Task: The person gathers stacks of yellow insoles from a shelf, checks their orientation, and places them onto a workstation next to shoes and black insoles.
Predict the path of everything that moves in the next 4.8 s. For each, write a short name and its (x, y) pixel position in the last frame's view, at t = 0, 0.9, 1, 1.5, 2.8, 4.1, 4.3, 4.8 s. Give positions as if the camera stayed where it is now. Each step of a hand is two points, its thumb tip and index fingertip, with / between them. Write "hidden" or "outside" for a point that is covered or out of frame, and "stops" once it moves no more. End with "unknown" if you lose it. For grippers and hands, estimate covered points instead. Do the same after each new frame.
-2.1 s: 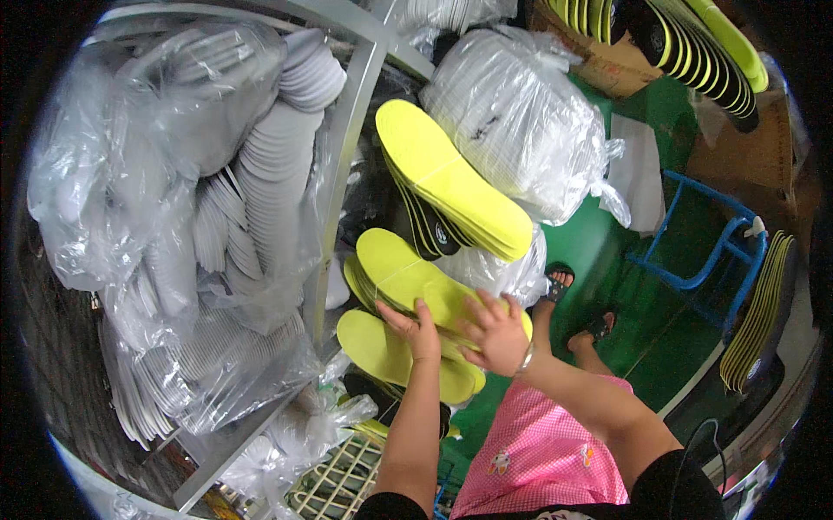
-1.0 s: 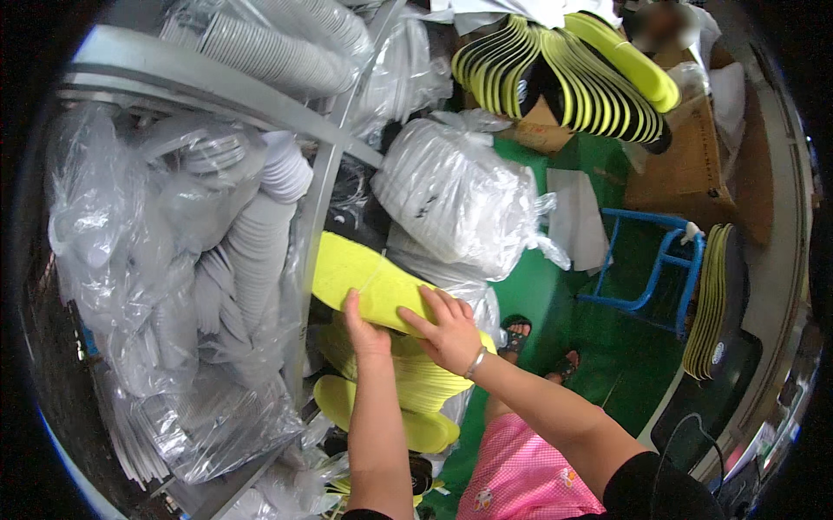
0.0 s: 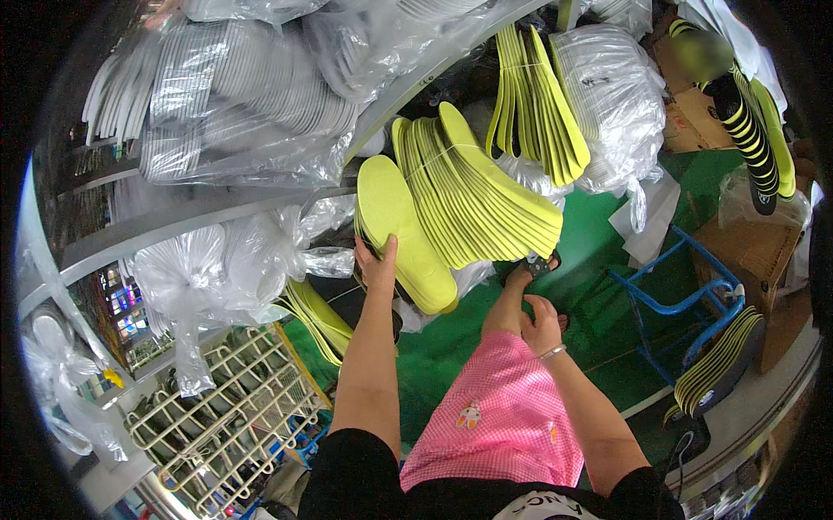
left hand: (392, 239)/(354, 237) (390, 242)/(354, 232) (386, 238)/(350, 230) (391, 232)/(364, 221) (449, 347)/(434, 332) (342, 299)/(334, 297) (355, 298)/(363, 296) (429, 289)/(428, 278)
right hand: (522, 317)/(527, 297) (418, 306)/(426, 267) (419, 304)/(428, 268) (503, 324)/(512, 300) (582, 415)/(586, 405) (524, 433)/(524, 429) (508, 431)/(512, 427) outside

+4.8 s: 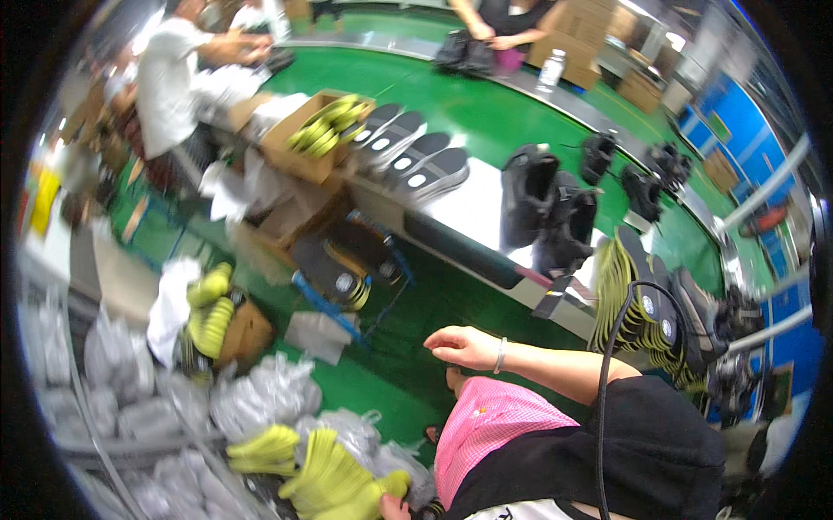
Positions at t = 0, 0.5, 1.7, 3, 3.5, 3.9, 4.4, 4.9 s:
pair of black shoes: (547, 208) (563, 207) (646, 108) (625, 138) stops
pair of black shoes: (621, 175) (621, 175) (621, 175) (635, 203) (599, 170) (569, 189) (561, 192) (560, 187)
left hand: (387, 491)/(387, 490) (379, 319)/(371, 318) (529, 211)/(526, 197) (518, 207)/(517, 199) (535, 183)/(522, 172) (542, 197)/(542, 169) (548, 167)/(545, 161) (548, 174)/(544, 168)
right hand: (445, 352)/(437, 343) (587, 231)/(590, 222) (640, 122)/(651, 125) (635, 205)/(637, 208) (599, 185)/(602, 189) (556, 216)/(562, 229) (556, 177)/(555, 174) (555, 176)/(552, 177)

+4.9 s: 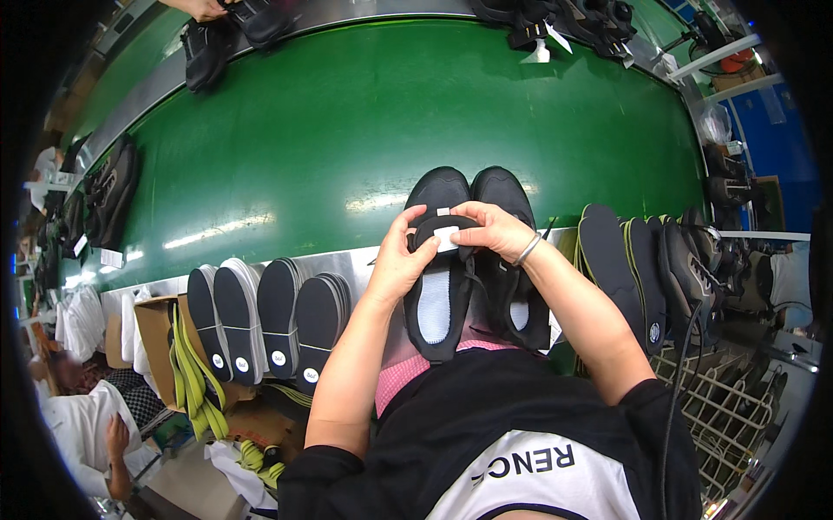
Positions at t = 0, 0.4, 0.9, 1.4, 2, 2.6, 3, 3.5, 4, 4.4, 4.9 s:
pair of black shoes: (469, 260) (470, 262) (472, 263) (469, 262) (486, 252) (483, 258) (480, 254) (476, 257) (484, 252) (490, 259) (472, 257)
pair of brown and grey sneakers: (696, 270) (696, 270) (696, 270) (696, 270) (696, 270) (696, 270) (696, 270) (696, 270) (696, 270) (690, 278) (679, 275)
left hand: (439, 241)/(424, 209) (443, 247)/(428, 209) (443, 245)/(427, 209) (440, 245)/(425, 208) (524, 304)/(542, 251) (511, 238)/(490, 207) (512, 241)/(489, 207) (511, 240)/(486, 206) (505, 237)/(486, 203) (499, 238)/(491, 204) (483, 235)/(480, 203)
right hand: (452, 238)/(444, 216) (451, 241)/(444, 215) (453, 241)/(446, 217) (451, 241)/(445, 216) (533, 296)/(535, 239) (533, 234)/(521, 233) (530, 236)/(521, 229) (524, 250)/(518, 235) (528, 260)/(532, 234) (691, 315)/(710, 307) (699, 301)/(708, 285)

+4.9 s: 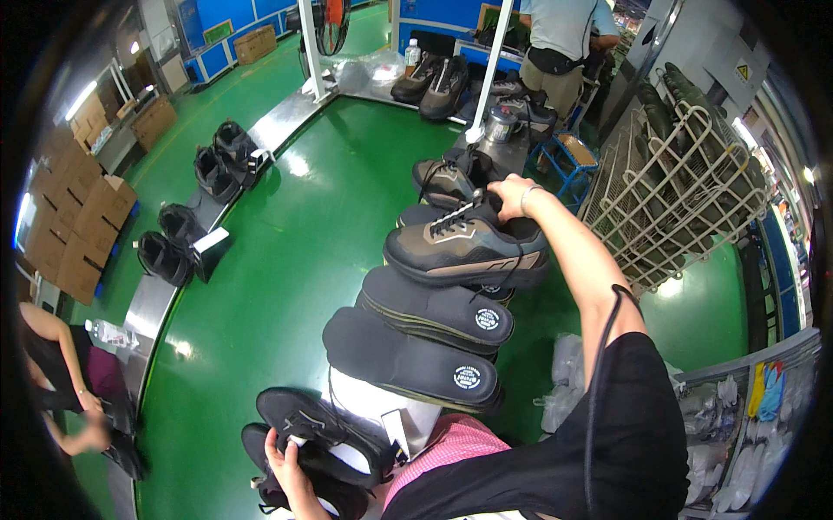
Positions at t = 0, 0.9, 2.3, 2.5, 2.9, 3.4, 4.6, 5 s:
pair of brown and grey sneakers: (466, 231) (525, 106) (480, 179) (484, 207) (484, 207) (484, 207) hidden hidden
left hand: (294, 445)/(275, 428) (289, 434)/(269, 419) (497, 296)/(467, 278) (481, 342)/(448, 331) (442, 510)/(418, 509) (359, 510)/(335, 511) outside (526, 499)/(528, 492)
right hand: (502, 221)/(495, 195) (587, 113)/(577, 104) (515, 157)/(506, 146) (496, 247)/(473, 233) (461, 310)/(451, 294) (469, 271)/(469, 256) (323, 429)/(295, 416) outside

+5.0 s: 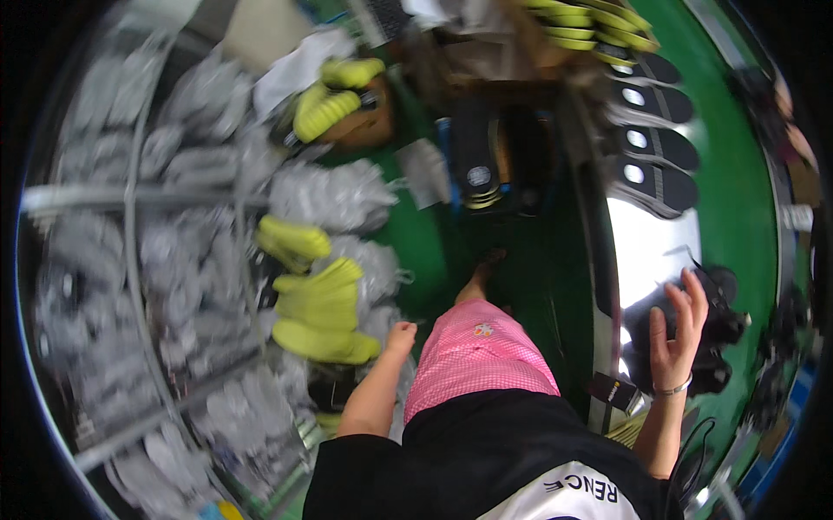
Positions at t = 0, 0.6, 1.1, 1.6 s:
left hand: (414, 324)/(413, 328) (380, 364)/(384, 365) (298, 280)/(294, 288) (283, 240)/(267, 255)
right hand: (660, 313)/(670, 288) (482, 365)/(483, 347) (388, 292)/(394, 284) (432, 348)/(439, 346)

